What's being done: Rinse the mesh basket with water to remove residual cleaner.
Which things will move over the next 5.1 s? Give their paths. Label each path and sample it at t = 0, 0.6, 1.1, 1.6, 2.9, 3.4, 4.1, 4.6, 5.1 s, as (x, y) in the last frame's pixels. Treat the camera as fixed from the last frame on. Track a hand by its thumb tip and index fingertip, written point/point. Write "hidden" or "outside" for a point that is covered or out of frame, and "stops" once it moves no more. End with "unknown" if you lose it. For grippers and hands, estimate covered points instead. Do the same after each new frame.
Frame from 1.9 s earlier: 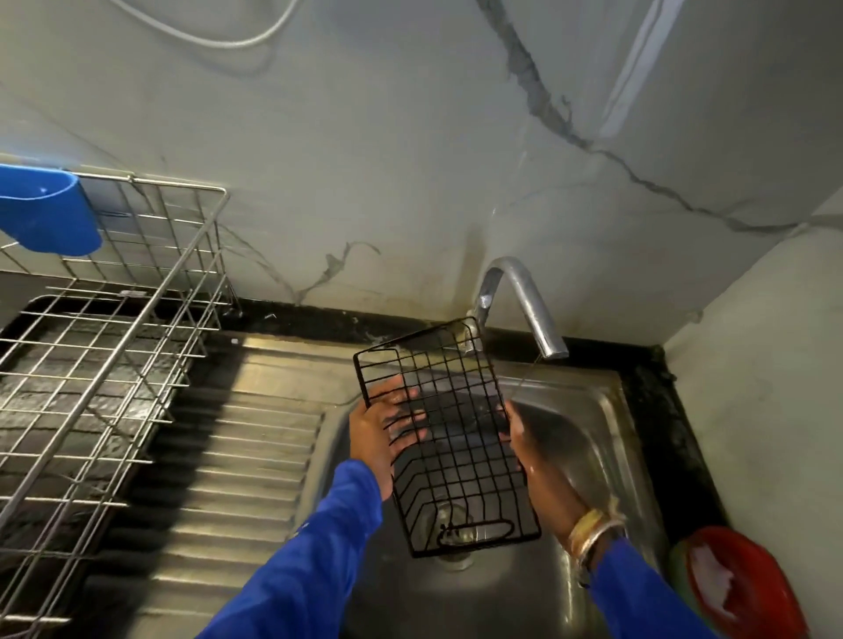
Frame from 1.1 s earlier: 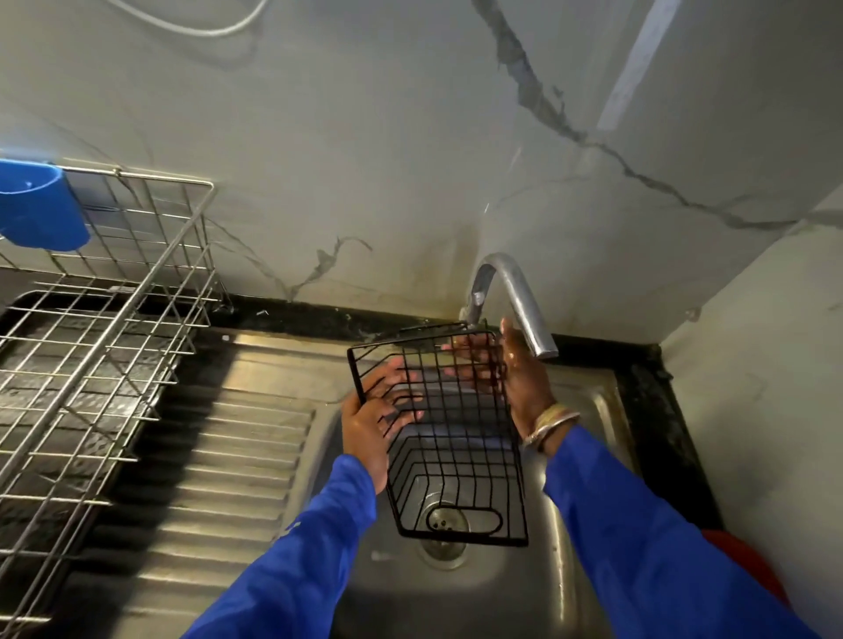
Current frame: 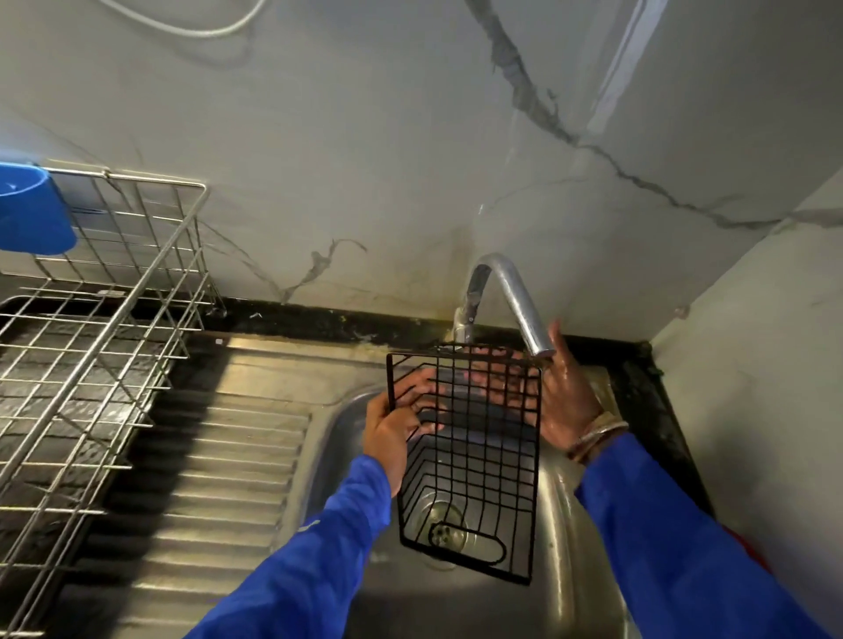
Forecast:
black wire mesh basket: (468, 457) (465, 450) (474, 449) (472, 479) (494, 411) (495, 439) (487, 400) (449, 430) (456, 495)
left hand: (418, 421)/(428, 382) (417, 407)/(417, 385) (431, 399)/(426, 379) (428, 435)/(428, 415) (432, 347)/(432, 361) (457, 371)/(441, 369) (440, 346)/(435, 344) (391, 413)/(390, 420) (403, 528)/(415, 519)
right hand: (557, 332)/(492, 362) (525, 389)/(483, 409) (524, 395)/(485, 420) (527, 359)/(513, 368) (470, 465)/(459, 472) (491, 410)/(470, 399) (470, 505)/(462, 469) (488, 417)/(477, 417) (507, 476)/(535, 470)

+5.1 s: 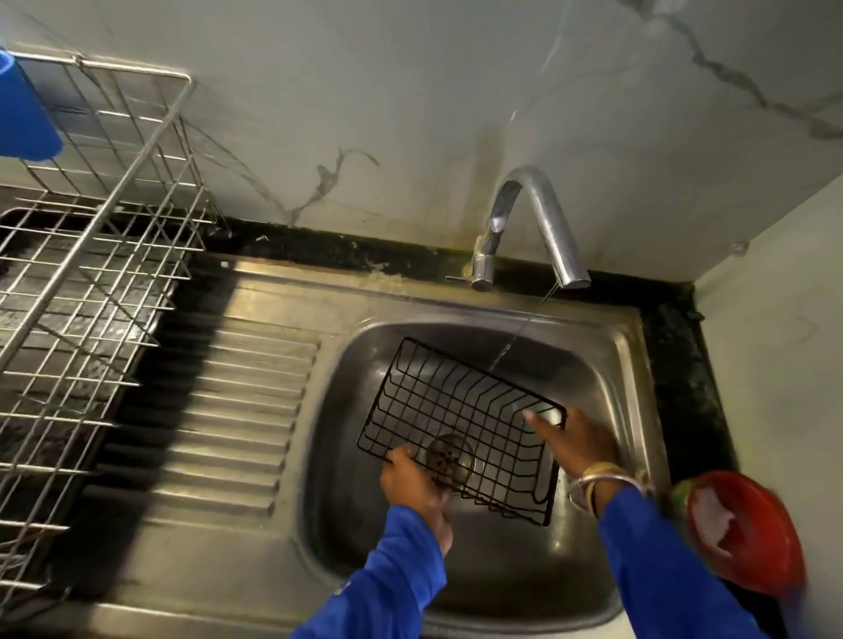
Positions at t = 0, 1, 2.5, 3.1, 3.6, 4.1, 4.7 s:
black wire mesh basket: (464, 430) (459, 454) (476, 467) (476, 467) (476, 467) (464, 466) (466, 455)
left hand: (409, 456)/(421, 449) (393, 454)/(368, 450) (481, 303)/(484, 302) (484, 270)/(466, 246) (479, 384)/(499, 382) (424, 448)/(417, 427) (390, 373)/(375, 390)
right hand: (518, 414)/(547, 410) (530, 467)/(532, 432) (514, 318)/(506, 324) (509, 325)/(501, 320) (489, 380)/(485, 374) (535, 459)/(537, 435) (561, 399)/(548, 419)

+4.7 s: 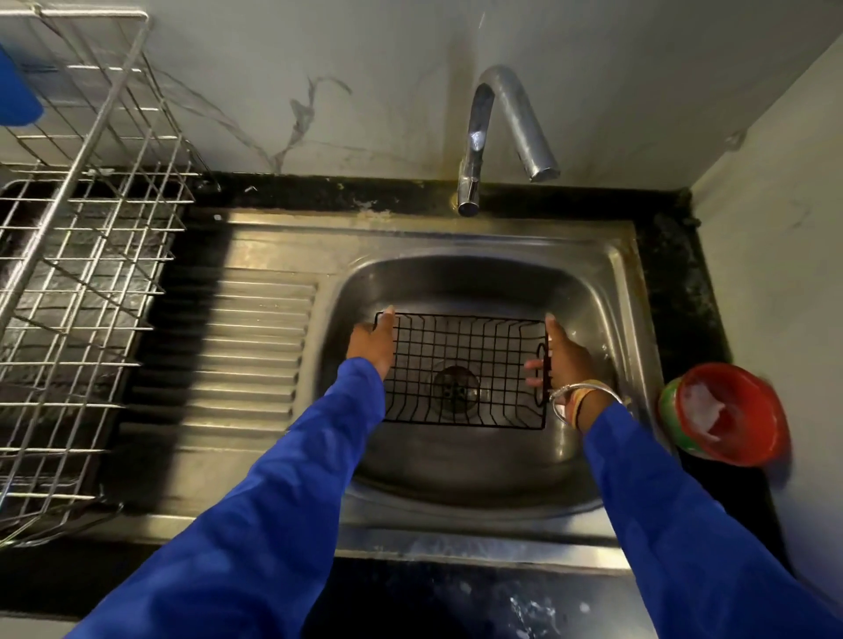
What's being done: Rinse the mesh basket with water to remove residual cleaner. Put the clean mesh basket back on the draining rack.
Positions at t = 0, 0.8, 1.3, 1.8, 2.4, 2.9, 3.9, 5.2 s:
black wire mesh basket: (462, 370) (459, 321) (422, 336) outside outside outside outside outside
left hand: (386, 304)/(375, 325) (355, 336)/(353, 335) (304, 296)/(307, 313) unknown
right hand: (552, 311)/(543, 336) (544, 314)/(553, 286) (547, 286)/(547, 313) outside outside outside (43, 224)/(50, 211) (45, 226)/(69, 217)

